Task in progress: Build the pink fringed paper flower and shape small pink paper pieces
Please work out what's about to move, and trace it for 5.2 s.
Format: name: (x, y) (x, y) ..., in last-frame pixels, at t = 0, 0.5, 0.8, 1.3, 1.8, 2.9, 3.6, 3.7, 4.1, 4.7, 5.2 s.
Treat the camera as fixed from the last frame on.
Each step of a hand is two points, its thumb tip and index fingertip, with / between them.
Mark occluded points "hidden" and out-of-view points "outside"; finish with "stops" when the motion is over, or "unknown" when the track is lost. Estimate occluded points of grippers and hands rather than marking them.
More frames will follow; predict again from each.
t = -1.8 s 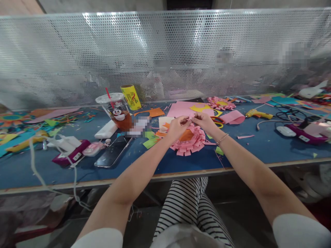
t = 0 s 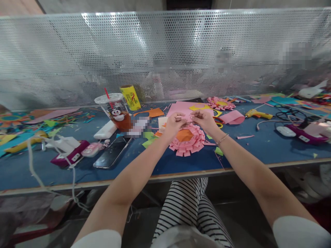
right hand: (191, 119)/(191, 115) (191, 118)/(191, 115) (191, 120)/(191, 120) (190, 121)/(190, 121) (189, 121)/(193, 122) (195, 116)/(192, 116) (190, 124)/(184, 124) (189, 124)/(186, 122) (188, 124)/(191, 118) (189, 122)/(192, 119) (190, 121)/(193, 120)

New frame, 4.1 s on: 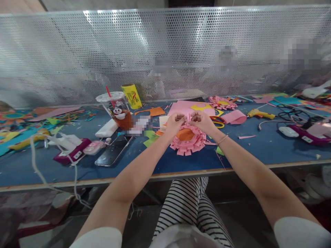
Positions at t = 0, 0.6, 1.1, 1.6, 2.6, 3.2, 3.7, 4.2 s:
right hand: (189, 123)/(192, 117) (190, 121)/(194, 118) (191, 120)/(195, 119) (192, 118)/(193, 116) (197, 116)/(191, 116) (192, 121)/(190, 117) stops

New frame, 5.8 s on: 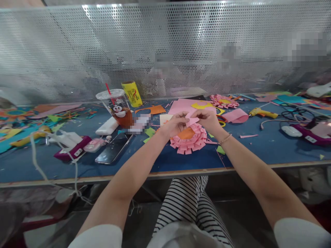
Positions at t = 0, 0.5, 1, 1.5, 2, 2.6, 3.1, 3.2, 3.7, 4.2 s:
left hand: (189, 122)/(189, 114) (190, 122)/(189, 113) (190, 122)/(189, 113) (190, 122)/(190, 113) (191, 121)/(190, 116) (190, 120)/(188, 117) (193, 123)/(189, 122) (193, 123)/(189, 122) (190, 118)/(188, 113) (192, 119)/(191, 117)
right hand: (193, 121)/(192, 118) (191, 121)/(194, 118) (191, 121)/(194, 118) (192, 120)/(193, 117) (191, 123)/(191, 115) (191, 123)/(193, 110) (192, 126)/(194, 121) (193, 126)/(194, 121) (194, 117)/(195, 116) (195, 118)/(194, 116)

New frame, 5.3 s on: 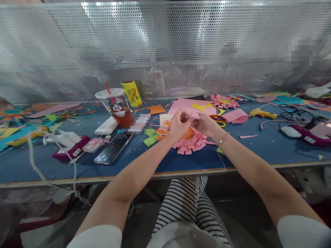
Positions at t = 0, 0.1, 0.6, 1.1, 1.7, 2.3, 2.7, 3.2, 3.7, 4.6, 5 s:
right hand: (194, 115)/(196, 115) (194, 116)/(196, 114) (193, 117)/(195, 114) (192, 117)/(195, 115) (191, 115)/(195, 115) (194, 117)/(196, 116) (192, 117)/(194, 116) (195, 118)/(196, 118) (193, 118)/(194, 114) (189, 122)/(191, 121) (191, 116)/(192, 117)

